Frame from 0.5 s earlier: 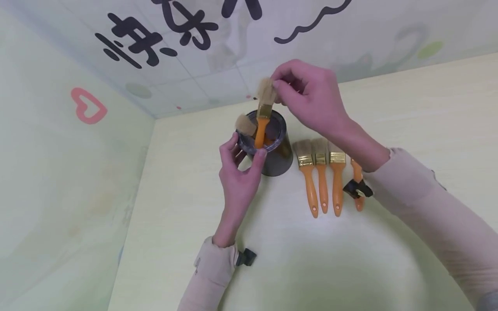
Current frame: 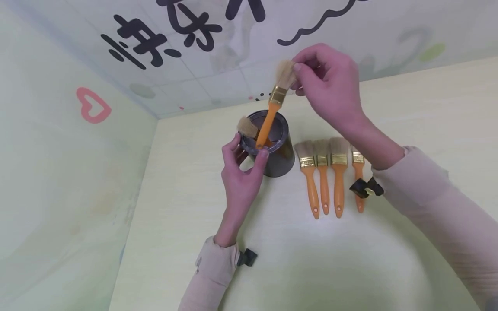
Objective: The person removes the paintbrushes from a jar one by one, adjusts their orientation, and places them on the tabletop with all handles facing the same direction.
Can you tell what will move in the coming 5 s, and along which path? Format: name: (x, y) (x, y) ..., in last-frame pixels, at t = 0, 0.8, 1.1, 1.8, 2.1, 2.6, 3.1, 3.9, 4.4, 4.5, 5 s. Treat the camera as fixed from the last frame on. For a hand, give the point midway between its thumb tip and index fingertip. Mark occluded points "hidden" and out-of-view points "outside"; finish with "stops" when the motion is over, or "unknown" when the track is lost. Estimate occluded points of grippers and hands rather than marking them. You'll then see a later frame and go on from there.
orange-handled paintbrush: (273, 108) (321, 96) (335, 106) (374, 161) (374, 169) (379, 172) (382, 205) stops
right hand: (285, 67) (349, 45) (363, 61) (371, 124) (373, 130) (373, 135) (370, 129) (298, 107) (245, 114) (240, 115) (237, 126)

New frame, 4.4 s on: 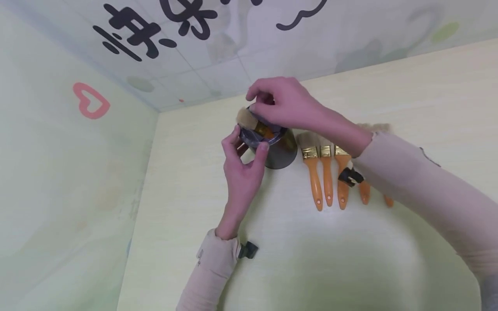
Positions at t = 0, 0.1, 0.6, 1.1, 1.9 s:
orange-handled paintbrush: (268, 133) (268, 133) (267, 134) (266, 135) (264, 122)
right hand: (243, 105) (238, 106) (235, 118) (241, 117) (254, 88)

